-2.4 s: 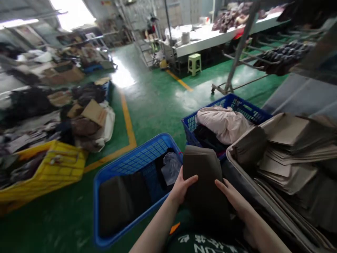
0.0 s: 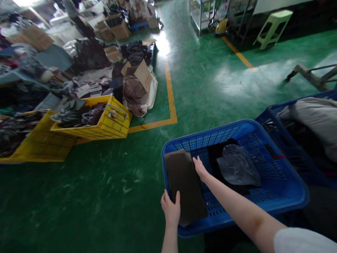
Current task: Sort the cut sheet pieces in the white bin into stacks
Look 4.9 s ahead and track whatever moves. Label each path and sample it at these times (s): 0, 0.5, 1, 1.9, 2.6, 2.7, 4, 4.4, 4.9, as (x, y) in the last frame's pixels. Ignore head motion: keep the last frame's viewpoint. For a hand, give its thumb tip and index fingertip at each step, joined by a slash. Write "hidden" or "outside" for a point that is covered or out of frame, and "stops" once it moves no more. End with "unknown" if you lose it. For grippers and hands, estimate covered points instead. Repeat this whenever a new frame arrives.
left hand: (177, 192)/(165, 190) (176, 179)/(168, 177) (173, 171)/(167, 169) (175, 176)/(169, 175) (178, 177)/(168, 175) (179, 177)/(167, 173) outside unknown
right hand: (194, 160)/(197, 157) (189, 169)/(194, 165) (184, 164)/(192, 158) (185, 176)/(195, 171) (187, 180)/(195, 174) (187, 180)/(195, 174) outside unknown

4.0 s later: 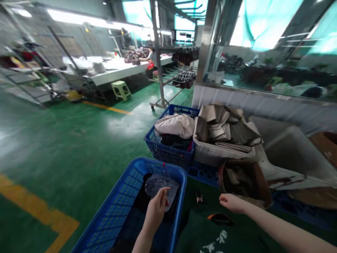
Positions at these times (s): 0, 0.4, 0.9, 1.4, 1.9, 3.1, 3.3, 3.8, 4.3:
thin bunch of dark olive sheets: (203, 130) (203, 130) (203, 130) (203, 130) (205, 130) (206, 131) (209, 131) (205, 134) (190, 154)

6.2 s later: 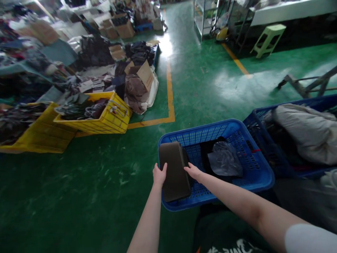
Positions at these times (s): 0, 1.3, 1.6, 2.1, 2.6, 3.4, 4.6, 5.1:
left hand: (167, 163)/(159, 161) outside outside outside outside outside outside unknown
right hand: (184, 168)/(187, 164) outside outside outside outside outside outside unknown

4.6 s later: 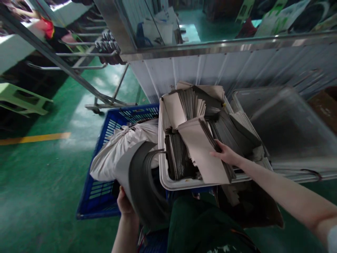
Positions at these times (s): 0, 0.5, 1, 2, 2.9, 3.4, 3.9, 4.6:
stack of dark sheets with beige backs: (204, 149) (220, 172) (253, 220) (214, 202) (195, 153) (193, 154) (190, 151) (184, 146)
stack of dark gray sheets: (140, 183) hidden hidden (187, 195) (185, 153) (184, 149) (183, 146) (176, 144)

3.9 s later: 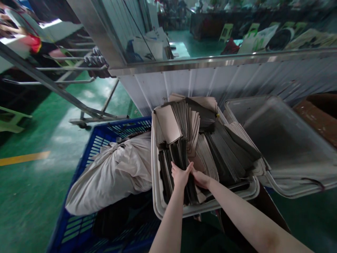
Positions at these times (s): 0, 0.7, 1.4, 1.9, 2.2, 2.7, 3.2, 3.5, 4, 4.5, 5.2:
stack of dark sheets with beige backs: (188, 169) (180, 163) (179, 162) (179, 163) (179, 167) (176, 173) (185, 169) hidden hidden hidden hidden
stack of dark gray sheets: (180, 165) (172, 163) (171, 162) (170, 164) (172, 167) (169, 172) (179, 169) (183, 171) (184, 171) (180, 172) (180, 173)
bunch of beige-backed sheets: (168, 124) (167, 124) (165, 126) (159, 130) (171, 106) (193, 172) (193, 167) (202, 163) (198, 163) (194, 164) (194, 162)
left hand: (190, 165)/(171, 163) (185, 165)/(169, 161) (185, 166)/(170, 161) (186, 165)/(170, 160) (183, 166)/(168, 162) (178, 169)/(165, 163) (186, 168)/(174, 161) (185, 171)/(178, 165) (178, 173)/(177, 169) (177, 174)/(170, 167) (180, 176)/(180, 174)

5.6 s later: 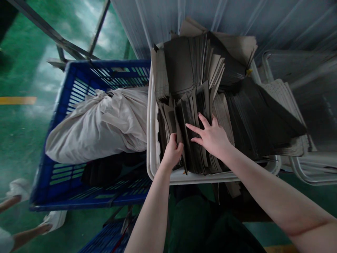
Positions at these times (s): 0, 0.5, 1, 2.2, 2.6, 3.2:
left hand: (181, 142)/(180, 133) (189, 141)/(182, 136) (187, 140)/(185, 137) (181, 141)/(169, 129) (181, 140)/(182, 135) (182, 140)/(179, 139)

